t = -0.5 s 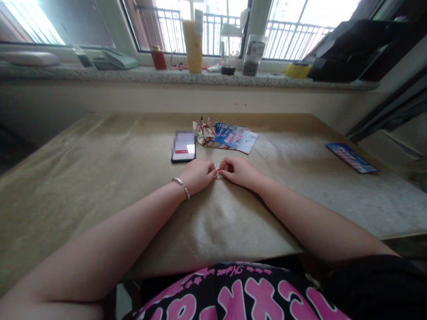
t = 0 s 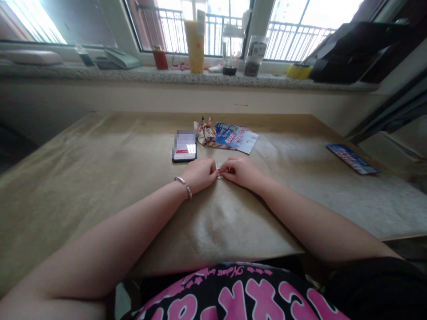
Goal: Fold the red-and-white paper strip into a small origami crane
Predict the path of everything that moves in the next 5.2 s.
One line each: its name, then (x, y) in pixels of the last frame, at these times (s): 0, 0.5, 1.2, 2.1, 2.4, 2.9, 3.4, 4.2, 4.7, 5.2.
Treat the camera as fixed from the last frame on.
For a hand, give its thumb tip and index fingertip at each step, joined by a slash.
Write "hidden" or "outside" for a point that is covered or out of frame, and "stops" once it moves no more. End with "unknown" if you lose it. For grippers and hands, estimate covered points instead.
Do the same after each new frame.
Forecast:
left hand: (218, 172)/(212, 175) (213, 174)/(214, 175) (212, 177)/(212, 178) (209, 179)/(213, 178) (207, 179)/(212, 180) (210, 179)/(217, 177) (206, 179)/(208, 181) (211, 181)/(220, 178) (211, 178)/(219, 177) (215, 180)/(216, 178)
right hand: (222, 174)/(222, 174) (222, 174)/(221, 176) (222, 176)/(222, 176) (225, 177)/(222, 178) (227, 174)/(222, 176) (226, 176)/(222, 178) (233, 177)/(227, 178) (230, 170)/(224, 168) (231, 169)/(223, 170) (220, 185)/(224, 180)

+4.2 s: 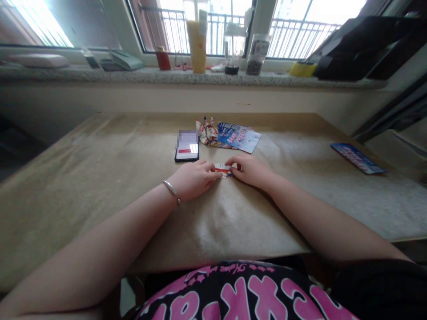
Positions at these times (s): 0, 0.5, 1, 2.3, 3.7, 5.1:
red-and-white folded paper: (222, 170) (226, 173) (220, 178) (219, 173) stops
left hand: (214, 180)/(222, 176) (213, 177)/(221, 176) (217, 179)/(218, 176) (219, 177)/(213, 178) (218, 178)/(217, 179) (219, 174)/(214, 176)
right hand: (232, 169)/(226, 167) (234, 168)/(226, 169) (223, 184)/(226, 179) (222, 179)/(221, 177) (224, 176)/(226, 178) (225, 175)/(226, 175)

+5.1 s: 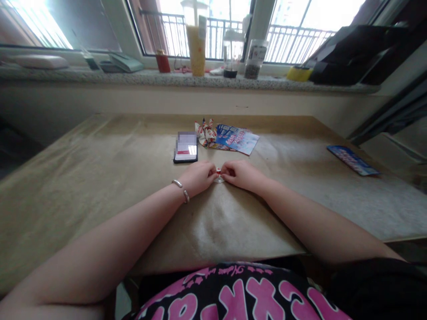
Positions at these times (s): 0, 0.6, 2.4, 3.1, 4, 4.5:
right hand: (223, 176)/(224, 177) (225, 178)/(221, 180) (231, 178)/(225, 181) stops

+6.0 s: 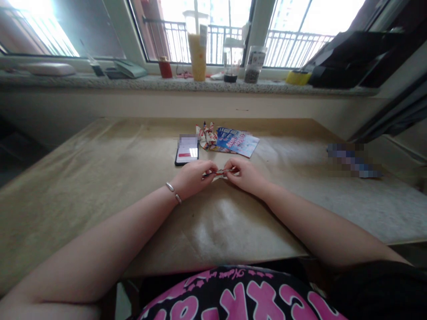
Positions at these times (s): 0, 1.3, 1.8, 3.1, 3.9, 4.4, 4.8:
left hand: (213, 175)/(215, 173) (216, 180)/(213, 183) (215, 178)/(215, 180) (214, 180)/(219, 178) (216, 179)/(215, 179) stops
right hand: (228, 174)/(227, 175) (225, 182)/(222, 182) (223, 181)/(221, 179) (223, 176)/(223, 178) (225, 177)/(223, 179) stops

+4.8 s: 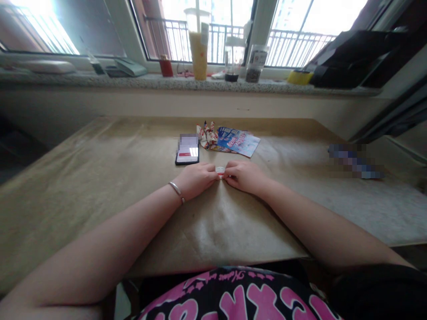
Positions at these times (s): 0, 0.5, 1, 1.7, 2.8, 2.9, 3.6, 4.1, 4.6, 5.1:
right hand: (227, 178)/(225, 180) (228, 179)/(223, 179) (230, 180)/(227, 183) (232, 179)/(229, 182) (229, 181)/(224, 181) (228, 180)/(225, 181) (236, 179)/(233, 181) (232, 172)/(226, 171) (234, 176)/(227, 178) (228, 174)/(222, 174)

